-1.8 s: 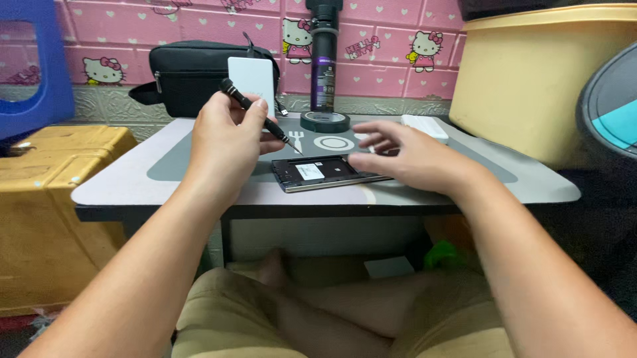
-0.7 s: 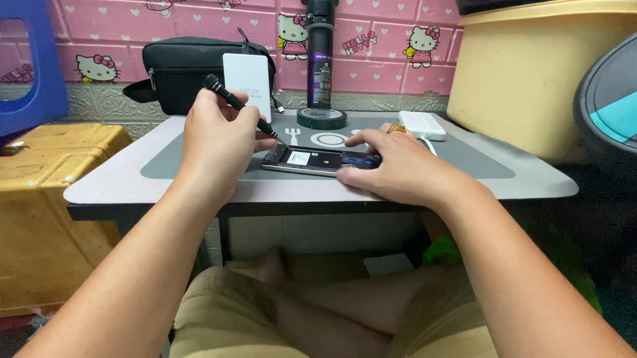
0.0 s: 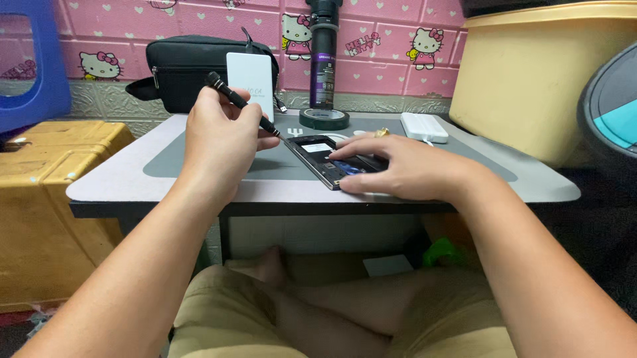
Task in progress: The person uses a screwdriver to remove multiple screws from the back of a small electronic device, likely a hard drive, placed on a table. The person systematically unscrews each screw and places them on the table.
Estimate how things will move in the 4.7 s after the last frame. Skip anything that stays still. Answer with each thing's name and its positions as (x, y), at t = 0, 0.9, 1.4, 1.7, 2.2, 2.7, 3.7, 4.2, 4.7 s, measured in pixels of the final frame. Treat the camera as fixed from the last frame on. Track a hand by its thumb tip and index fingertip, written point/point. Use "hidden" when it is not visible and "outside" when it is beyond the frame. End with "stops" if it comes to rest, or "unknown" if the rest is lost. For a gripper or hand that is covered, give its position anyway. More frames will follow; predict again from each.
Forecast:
black precision screwdriver: (249, 108) (259, 108) (271, 109) (291, 103) (299, 102) (302, 103) (299, 102) stops
black smartphone with open back: (330, 161) (317, 165) stops
left hand: (251, 109)/(243, 95) (268, 115)/(243, 69) (277, 116)/(259, 69) (288, 114)/(298, 52) (310, 109)/(310, 56) (300, 101)/(312, 54) (291, 103)/(309, 55) (301, 107)/(304, 56) (306, 111)/(303, 56)
right hand: (339, 184)/(336, 158) (299, 188)/(315, 170) (298, 190)/(306, 170) (298, 189)/(305, 169) stops

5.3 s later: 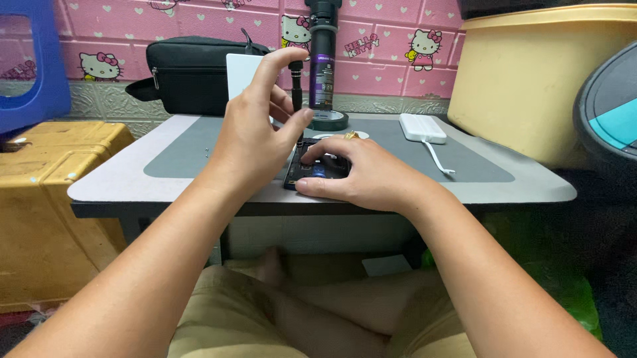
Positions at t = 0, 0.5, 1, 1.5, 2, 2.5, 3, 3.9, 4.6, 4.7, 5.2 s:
black precision screwdriver: (298, 103) (299, 103) (299, 104) (299, 104) (298, 104) (261, 95) (183, 105) (266, 101) (270, 111) stops
left hand: (307, 114)/(307, 59) (294, 112)/(309, 57) (300, 117)/(307, 56) (302, 117)/(306, 56) (302, 120)/(307, 55) (274, 101)/(244, 32) (196, 110)/(183, 95) (271, 98)/(259, 88) (279, 109)/(265, 97) stops
right hand: (299, 188)/(302, 165) (298, 188)/(301, 166) (299, 189)/(302, 166) (301, 191)/(302, 164) (303, 190)/(305, 167) (298, 188)/(304, 169) (285, 169)/(308, 168) (309, 156)/(310, 150) (309, 158)/(316, 163) stops

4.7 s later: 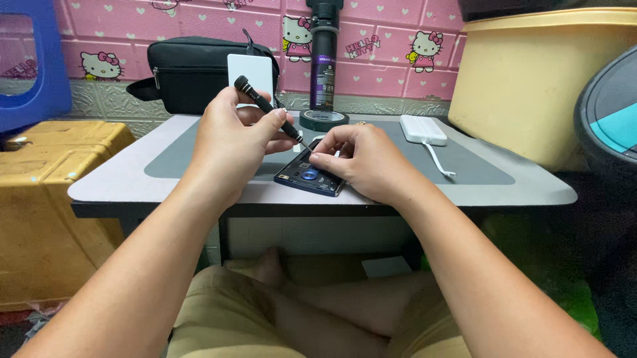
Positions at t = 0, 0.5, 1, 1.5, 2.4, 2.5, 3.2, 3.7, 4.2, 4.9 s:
black precision screwdriver: (273, 113) (275, 114) (275, 114) (267, 108) (279, 109) (282, 110) (302, 112) stops
left hand: (282, 112)/(268, 100) (283, 113)/(270, 102) (283, 111)/(270, 102) (276, 103)/(261, 93) (294, 109)/(271, 64) (296, 111)/(275, 65) (308, 123)/(310, 59) (311, 129)/(313, 62) (305, 124)/(311, 59) (307, 129)/(313, 60)
right hand: (311, 160)/(318, 166) (311, 161)/(318, 167) (311, 161)/(317, 167) (318, 155)/(309, 150) (327, 158)/(307, 164) stops

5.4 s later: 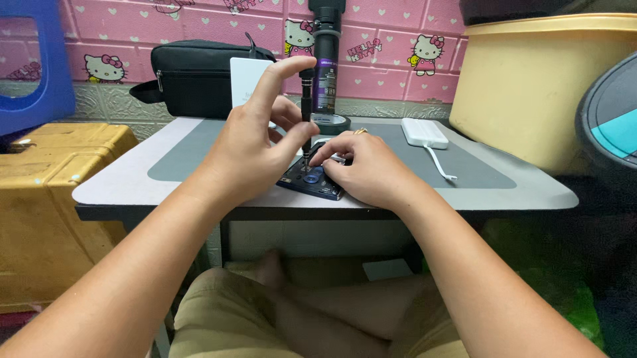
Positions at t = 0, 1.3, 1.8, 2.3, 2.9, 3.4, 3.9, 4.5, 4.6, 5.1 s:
black precision screwdriver: (306, 117) (176, 94) (192, 115) (236, 106) (274, 119) (274, 118) (273, 119) (276, 119) (277, 119) (265, 107)
left hand: (311, 129)/(315, 65) (187, 104)/(153, 46) (203, 122)/(174, 72) (249, 108)/(214, 64) (285, 124)/(256, 81) (286, 123)/(258, 80) (286, 122)/(255, 81) (289, 124)/(260, 83) (291, 125)/(262, 84) (271, 111)/(246, 58)
right hand: (326, 163)/(311, 169) (313, 165)/(312, 172) (314, 165)/(313, 173) (314, 163)/(310, 161) (311, 165)/(314, 168) (312, 164)/(316, 170) (312, 160)/(317, 169) (312, 164)/(316, 171) (312, 162)/(316, 169) (300, 190)/(297, 167)

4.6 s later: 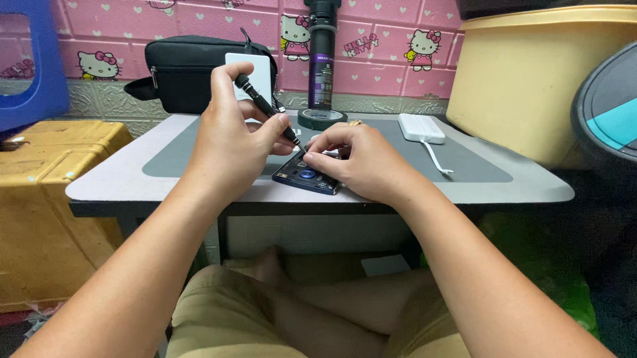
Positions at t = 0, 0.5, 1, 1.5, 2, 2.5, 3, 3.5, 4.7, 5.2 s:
black precision screwdriver: (271, 113) (258, 101) (259, 110) (262, 113) (279, 113) stops
left hand: (284, 119)/(255, 78) (264, 105)/(238, 51) (264, 108)/(245, 55) (264, 109)/(250, 60) (287, 117)/(285, 56) (282, 117)/(281, 58) (287, 121)/(283, 56) (276, 122)/(281, 56) (288, 119)/(277, 60) (276, 120)/(279, 58)
right hand: (306, 157)/(310, 164) (294, 185)/(291, 162) (294, 184)/(293, 166) (295, 186)/(290, 169) (293, 185)/(289, 168) (295, 182)/(289, 168) (294, 183)/(288, 168) (294, 185)/(289, 167) (295, 184)/(289, 167) (296, 175)/(290, 169)

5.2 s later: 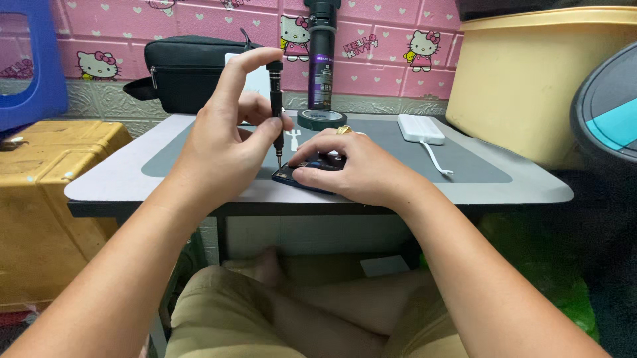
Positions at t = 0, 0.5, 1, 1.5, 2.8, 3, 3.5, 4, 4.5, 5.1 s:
black precision screwdriver: (278, 114) (279, 114) (214, 93) (163, 110) (250, 113) (252, 110) (260, 114) (262, 115) (265, 115) (239, 99)
left hand: (276, 120)/(280, 58) (288, 126)/(284, 55) (232, 96)/(220, 77) (172, 110)/(165, 99) (255, 105)/(240, 95) (256, 105)/(239, 94) (265, 116)/(249, 97) (266, 113)/(251, 99) (276, 112)/(257, 99) (244, 97)/(208, 52)
right hand: (296, 175)/(290, 169) (295, 175)/(289, 167) (297, 173)/(290, 168) (342, 159)/(298, 160) (291, 153)/(302, 147) (296, 157)/(301, 147) (299, 158)/(302, 157) (301, 157)/(309, 162) (298, 159)/(304, 158) (289, 173)/(292, 157)

